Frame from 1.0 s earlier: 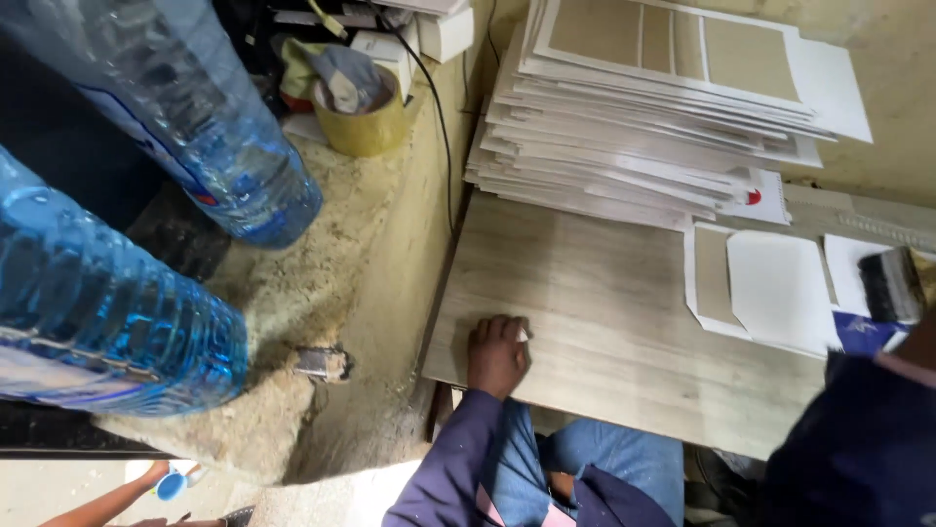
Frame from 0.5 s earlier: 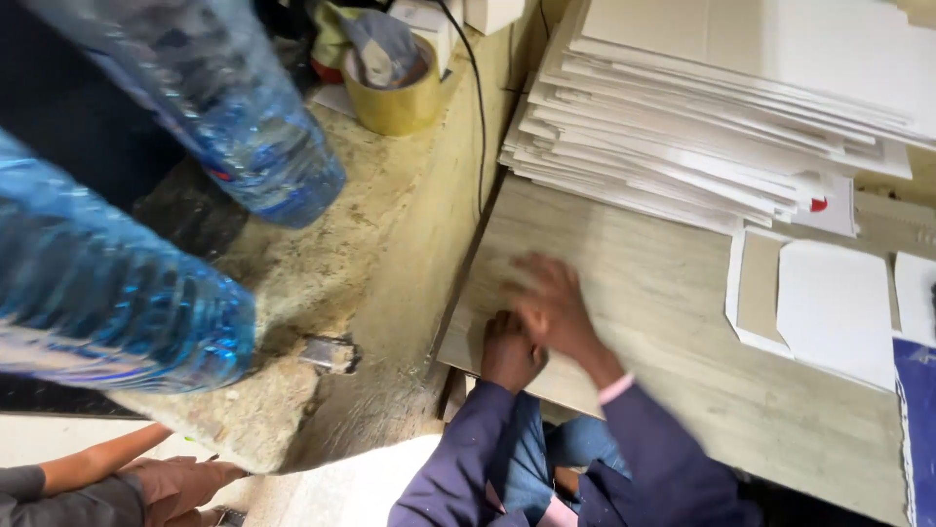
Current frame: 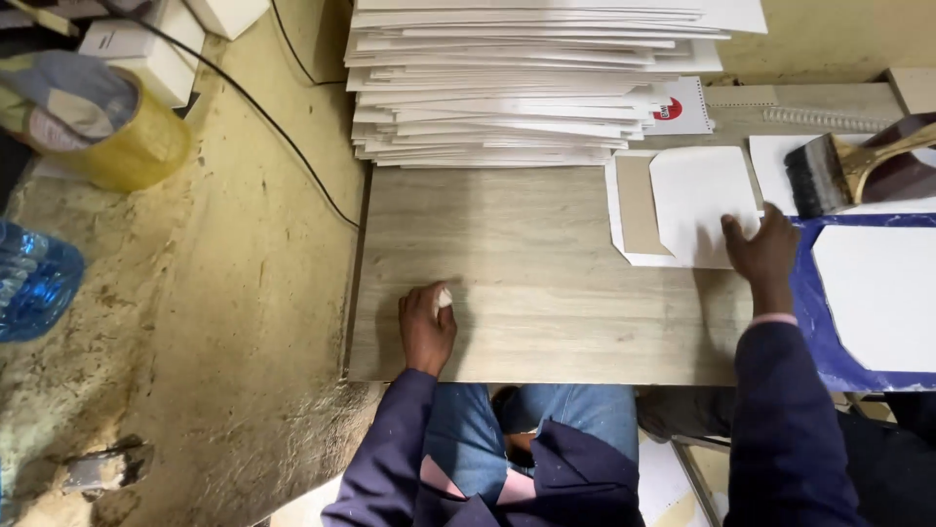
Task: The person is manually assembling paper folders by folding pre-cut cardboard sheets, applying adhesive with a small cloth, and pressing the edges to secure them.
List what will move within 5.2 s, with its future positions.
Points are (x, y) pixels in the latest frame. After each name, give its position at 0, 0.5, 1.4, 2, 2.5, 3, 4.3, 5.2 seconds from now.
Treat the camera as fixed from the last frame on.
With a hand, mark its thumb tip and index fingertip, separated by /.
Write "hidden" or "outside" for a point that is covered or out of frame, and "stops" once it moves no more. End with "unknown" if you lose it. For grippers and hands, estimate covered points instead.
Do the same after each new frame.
white paper folder cover with brown cardboard panels: (684, 208) (653, 251) (590, 376) (515, 346) (519, 336) (536, 325) (526, 313) (536, 320)
small crumpled white cloth: (443, 297) (516, 191) stops
left hand: (440, 308)/(445, 283) (546, 336)/(530, 369) (529, 365)/(528, 354) (398, 344)/(396, 320) (450, 324)/(434, 294) (453, 271)/(450, 264) (582, 373)/(598, 346) (604, 408)/(609, 365)
right hand: (721, 221)/(761, 204) (674, 270)/(721, 234) (632, 332)/(617, 313) (624, 260)/(615, 267) (606, 272)/(601, 266) (634, 272)/(631, 263) (706, 320)/(700, 315) (633, 257)/(627, 255)

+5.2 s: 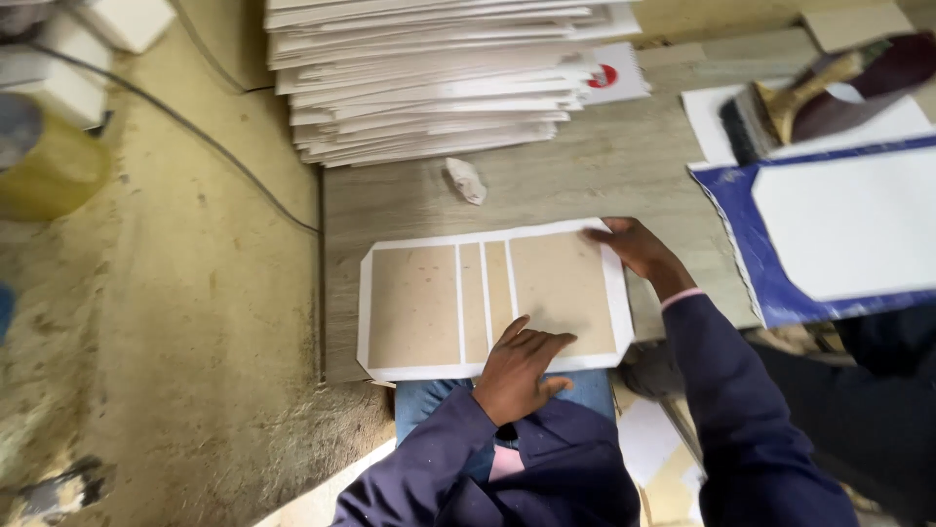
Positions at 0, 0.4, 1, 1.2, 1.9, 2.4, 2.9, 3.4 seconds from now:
small crumpled white cloth: (465, 180) (465, 180) (465, 180) (465, 180) (465, 180) (465, 180) (435, 226) (482, 256)
left hand: (569, 375)/(569, 333) (458, 274)/(444, 238) (416, 253)/(421, 246) (442, 257)/(445, 248) (467, 270)/(468, 251) (437, 267)/(416, 240) (414, 264)/(413, 253) (415, 267)/(412, 255)
right hand: (583, 228)/(579, 227) (569, 244)/(558, 230) (481, 259)/(494, 233) (468, 272)/(478, 239) (483, 268)/(505, 242) (506, 261)/(545, 237) (442, 233)/(439, 227) (499, 256)/(485, 257)

